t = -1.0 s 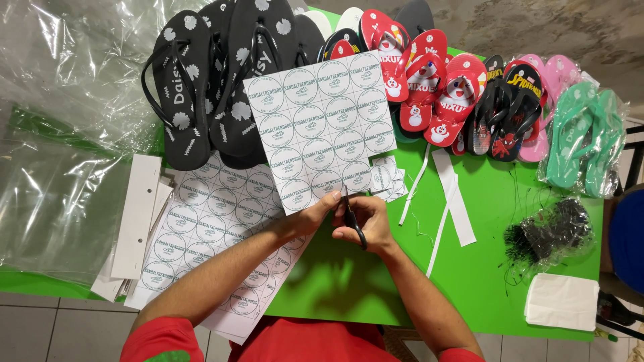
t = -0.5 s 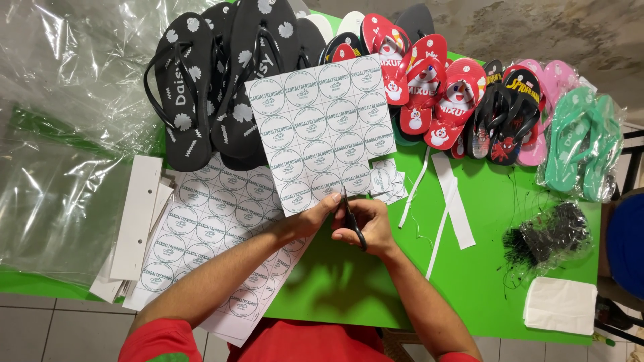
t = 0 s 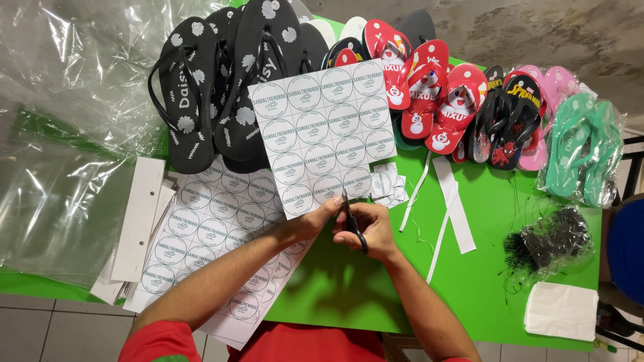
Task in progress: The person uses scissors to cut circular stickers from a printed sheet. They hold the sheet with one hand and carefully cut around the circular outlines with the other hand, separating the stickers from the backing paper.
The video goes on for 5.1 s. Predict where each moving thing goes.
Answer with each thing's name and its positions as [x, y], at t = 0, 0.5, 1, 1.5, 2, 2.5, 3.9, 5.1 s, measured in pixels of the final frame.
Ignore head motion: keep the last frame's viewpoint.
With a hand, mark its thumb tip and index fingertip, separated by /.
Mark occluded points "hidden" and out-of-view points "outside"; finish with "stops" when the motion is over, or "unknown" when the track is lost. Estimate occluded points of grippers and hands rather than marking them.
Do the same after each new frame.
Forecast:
small printed sticker sheet: [321, 136] [322, 136] [323, 134] [330, 137] [330, 140] stops
left hand: [351, 206]/[342, 224] [349, 201]/[339, 219] [347, 201]/[337, 220] [352, 196]/[343, 216] [344, 194]/[335, 210] [359, 197]/[350, 214] [362, 191]/[351, 210] [365, 195]/[353, 215]
right hand: [333, 239]/[339, 222] [332, 237]/[339, 220] [333, 237]/[340, 220] [337, 238]/[341, 217] [338, 239]/[350, 193] [339, 238]/[349, 192] [340, 236]/[346, 192] [338, 232]/[344, 200]

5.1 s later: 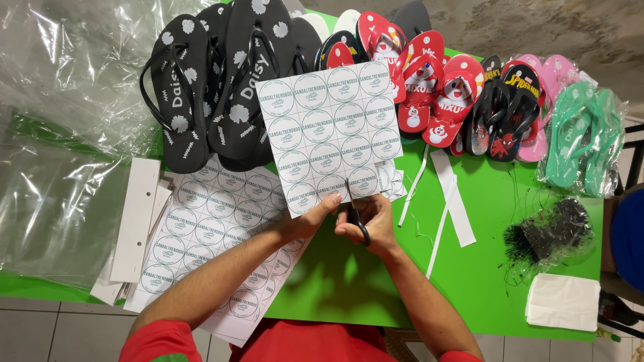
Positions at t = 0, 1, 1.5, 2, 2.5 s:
left hand: [360, 191]/[348, 211] [357, 192]/[347, 212] [351, 190]/[343, 216] [351, 188]/[343, 212] [343, 197]/[337, 222]
right hand: [335, 229]/[341, 196] [334, 228]/[342, 200] [331, 225]/[340, 218] stops

